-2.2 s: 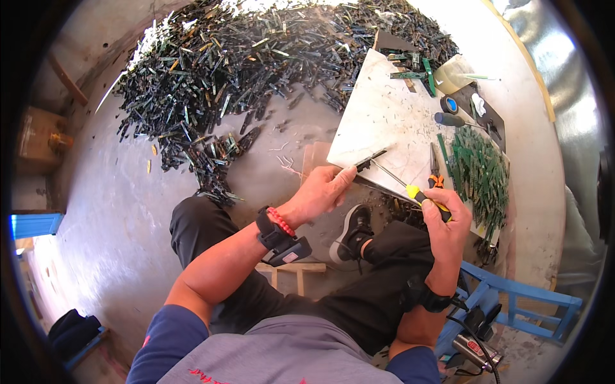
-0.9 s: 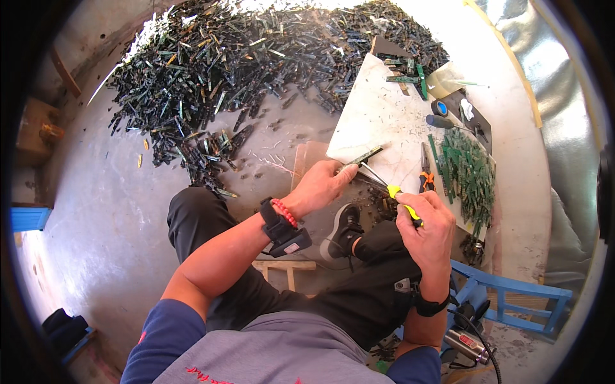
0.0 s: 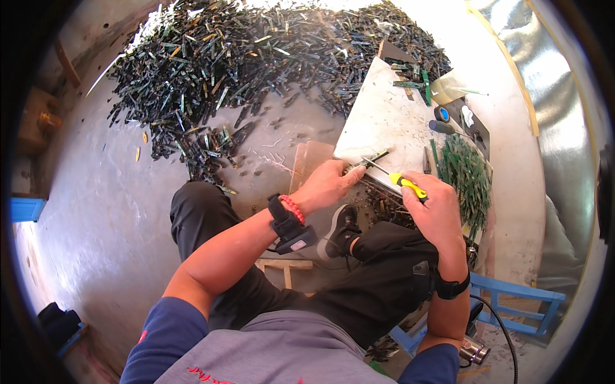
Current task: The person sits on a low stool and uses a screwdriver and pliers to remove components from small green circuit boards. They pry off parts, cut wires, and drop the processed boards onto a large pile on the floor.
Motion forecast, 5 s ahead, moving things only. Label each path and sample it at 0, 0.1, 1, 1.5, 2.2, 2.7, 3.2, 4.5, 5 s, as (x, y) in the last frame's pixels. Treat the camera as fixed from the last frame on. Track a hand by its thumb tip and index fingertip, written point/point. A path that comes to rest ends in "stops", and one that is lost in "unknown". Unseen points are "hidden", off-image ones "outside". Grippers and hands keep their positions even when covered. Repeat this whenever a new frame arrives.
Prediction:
yellow and black screwdriver: (394, 178) (401, 175) (400, 178) (403, 170) (406, 161) (406, 161) (404, 160) (407, 175) (409, 171)
right hand: (410, 191)/(410, 176) (417, 188)/(416, 176) (415, 190)/(414, 174) (417, 177)/(416, 168) (426, 164)/(420, 157) (423, 165)/(418, 158) (419, 164)/(416, 157) (424, 180)/(421, 171) (424, 175)/(420, 168)

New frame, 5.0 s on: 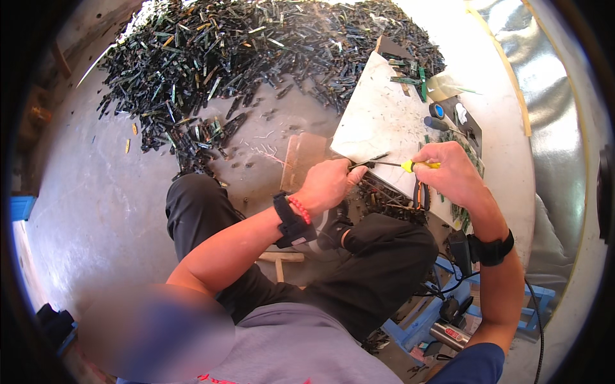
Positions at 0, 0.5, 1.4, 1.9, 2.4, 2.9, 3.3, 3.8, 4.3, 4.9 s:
yellow and black screwdriver: (406, 166) (405, 177) (402, 187) (401, 189) (393, 191) (398, 187) (395, 184) (392, 185) (392, 187) (384, 188)
green circuit board strip: (370, 160) (371, 161) (373, 161) (372, 161) (369, 156) (370, 154) (368, 150) (365, 151) stops
right hand: (421, 170)/(417, 164) (420, 182)/(416, 175) (416, 188)/(413, 185) (414, 191)/(403, 191) (399, 204)/(398, 188) (409, 193)/(398, 185) (397, 193)/(395, 180) (395, 196)/(396, 173) (404, 192)/(393, 183) (386, 198)/(388, 180)

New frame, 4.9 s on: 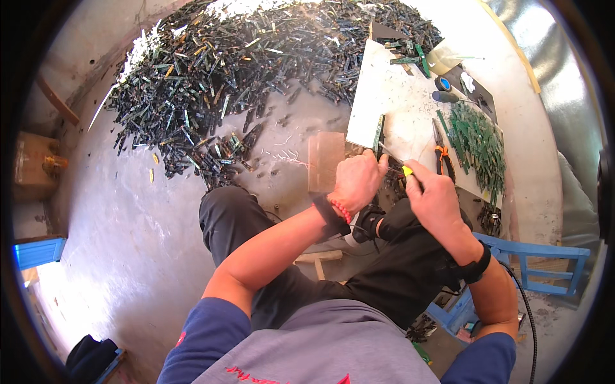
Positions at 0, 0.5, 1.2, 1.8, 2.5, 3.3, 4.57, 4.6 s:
yellow and black screwdriver: (406, 170) (409, 171) (466, 157) (410, 143) (413, 137) (415, 138) (413, 151) (414, 151)
green circuit board strip: (379, 135) (380, 138) (381, 141) (390, 152) (393, 152) (390, 154) (375, 150) (376, 151)
black plastic casing: (380, 145) (379, 147) (380, 148) (386, 159) (390, 156) (387, 161) (371, 153) (372, 153)
left hand: (385, 157)/(366, 167) (383, 158)/(364, 164) (383, 160)/(364, 170) (389, 169)/(379, 190) (381, 160)/(375, 185) (376, 155)/(370, 184) (353, 130)/(367, 157) (356, 132)/(369, 158)
right hand: (410, 179)/(409, 162) (420, 172)/(410, 165) (467, 166)/(462, 156) (400, 146)/(399, 152) (402, 143)/(398, 144) (399, 149)/(400, 149) (394, 158)/(399, 153) (393, 158)/(399, 153)

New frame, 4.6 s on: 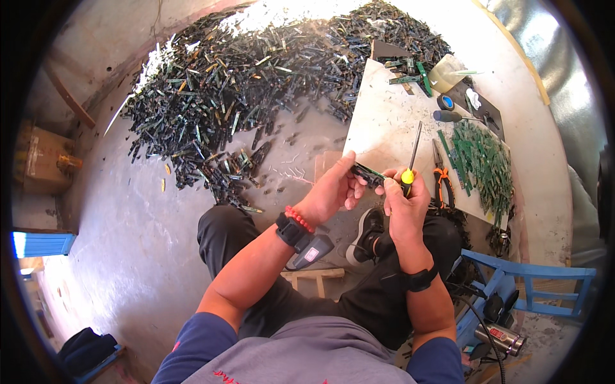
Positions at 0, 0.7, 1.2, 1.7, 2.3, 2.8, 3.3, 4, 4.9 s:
yellow and black screwdriver: (407, 175) (390, 177) (397, 177) (392, 181) (393, 199) (390, 194) (386, 197) (379, 187) (381, 196)
green circuit board strip: (370, 174) (362, 188) (368, 172) (356, 170) (355, 172) (354, 171) (365, 170) (364, 174) (368, 175)
black plastic casing: (366, 177) (359, 183) (364, 170) (354, 174) (354, 175) (353, 174) (359, 174) (360, 176) (363, 179)
left hand: (350, 155)/(363, 181) (358, 165)/(366, 181) (358, 165)/(371, 188) (353, 162)/(359, 181) (353, 162)/(360, 181) (353, 160)/(360, 181) (358, 158)/(365, 182) (360, 161)/(364, 189) (363, 163)/(370, 192)
right hand: (386, 182)/(393, 177) (371, 188)/(376, 189) (371, 183)/(381, 187) (391, 187)/(385, 182) (400, 204)/(392, 198) (394, 200)/(391, 190) (392, 199)/(386, 192) (379, 203)/(381, 186) (384, 200)/(382, 185)

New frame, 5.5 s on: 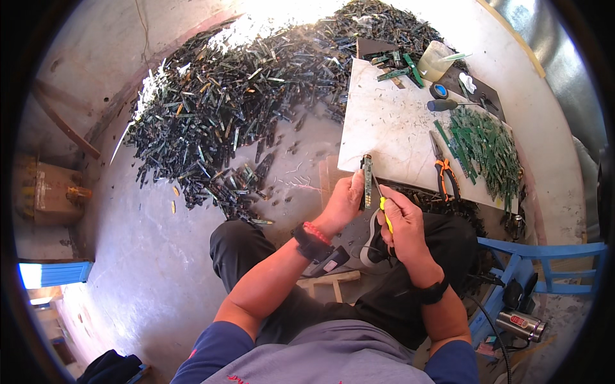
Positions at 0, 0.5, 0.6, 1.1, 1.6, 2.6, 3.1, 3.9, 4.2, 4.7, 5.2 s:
yellow and black screwdriver: (382, 202) (399, 203) (389, 201) (420, 151) (418, 131) stops
green circuit board strip: (368, 181) (381, 189) (372, 184) (355, 175) (356, 176) (379, 188) (384, 163) (384, 156) (399, 152) (409, 187) (366, 252)
black plastic casing: (363, 184) (367, 190) (364, 190) (350, 181) (352, 183) (371, 197) (381, 193) (371, 190) (370, 194) (344, 236) (356, 281)
left hand: (361, 168)/(369, 197) (367, 177)/(375, 204) (361, 170)/(371, 197) (349, 162)/(354, 188) (351, 164)/(361, 189) (373, 177)/(375, 202) (372, 175)/(375, 200) (377, 196)/(373, 215) (373, 196)/(372, 216) (350, 240)/(350, 258) (360, 274)/(359, 288)
right hand: (388, 202)/(380, 189) (402, 210)/(392, 193) (392, 211)/(382, 193) (417, 157)/(423, 143) (370, 174)/(375, 145) (391, 182)/(385, 171) (388, 170)/(384, 162) (380, 170)/(376, 166) (384, 166)/(380, 167) (392, 195)/(384, 201) (363, 254)/(361, 263)

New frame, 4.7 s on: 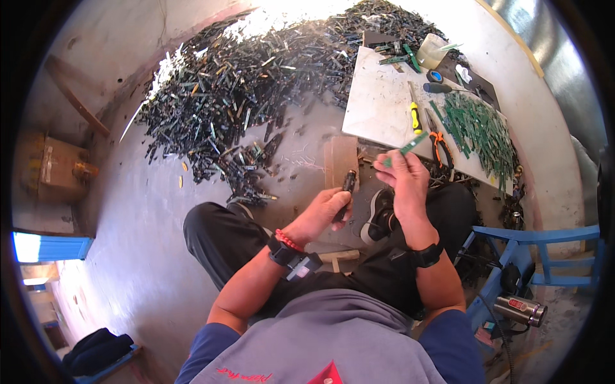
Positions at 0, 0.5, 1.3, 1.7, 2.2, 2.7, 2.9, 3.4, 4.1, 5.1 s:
green circuit board strip: (406, 149) (366, 217) (497, 193) (525, 220) (367, 214) (362, 219) (362, 217) (362, 210) (362, 211) (351, 210)
black plastic casing: (346, 191) (356, 244) hidden hidden hidden hidden hidden hidden hidden hidden
orange and black needle-nose pliers: (436, 137) (436, 137) (436, 137) (436, 137) (436, 137) (436, 137) (436, 137) (436, 137) (436, 137) (445, 159)
left hand: (352, 194)/(351, 214) (360, 235)/(359, 251) (342, 219)/(341, 234) (346, 220)/(343, 233) (337, 207)/(341, 224) (350, 213)/(351, 228) (352, 214)/(352, 230) (359, 218)/(355, 234) (356, 216)/(354, 236) (348, 213)/(347, 235)
right hand: (390, 155)/(383, 161) (364, 219)/(361, 228) (488, 194)/(479, 201) (522, 215)/(516, 211) (378, 218)/(368, 214) (370, 208)/(362, 214) (375, 201)/(364, 211) (377, 202)/(367, 205) (369, 209)/(364, 209) (453, 166)/(435, 168)

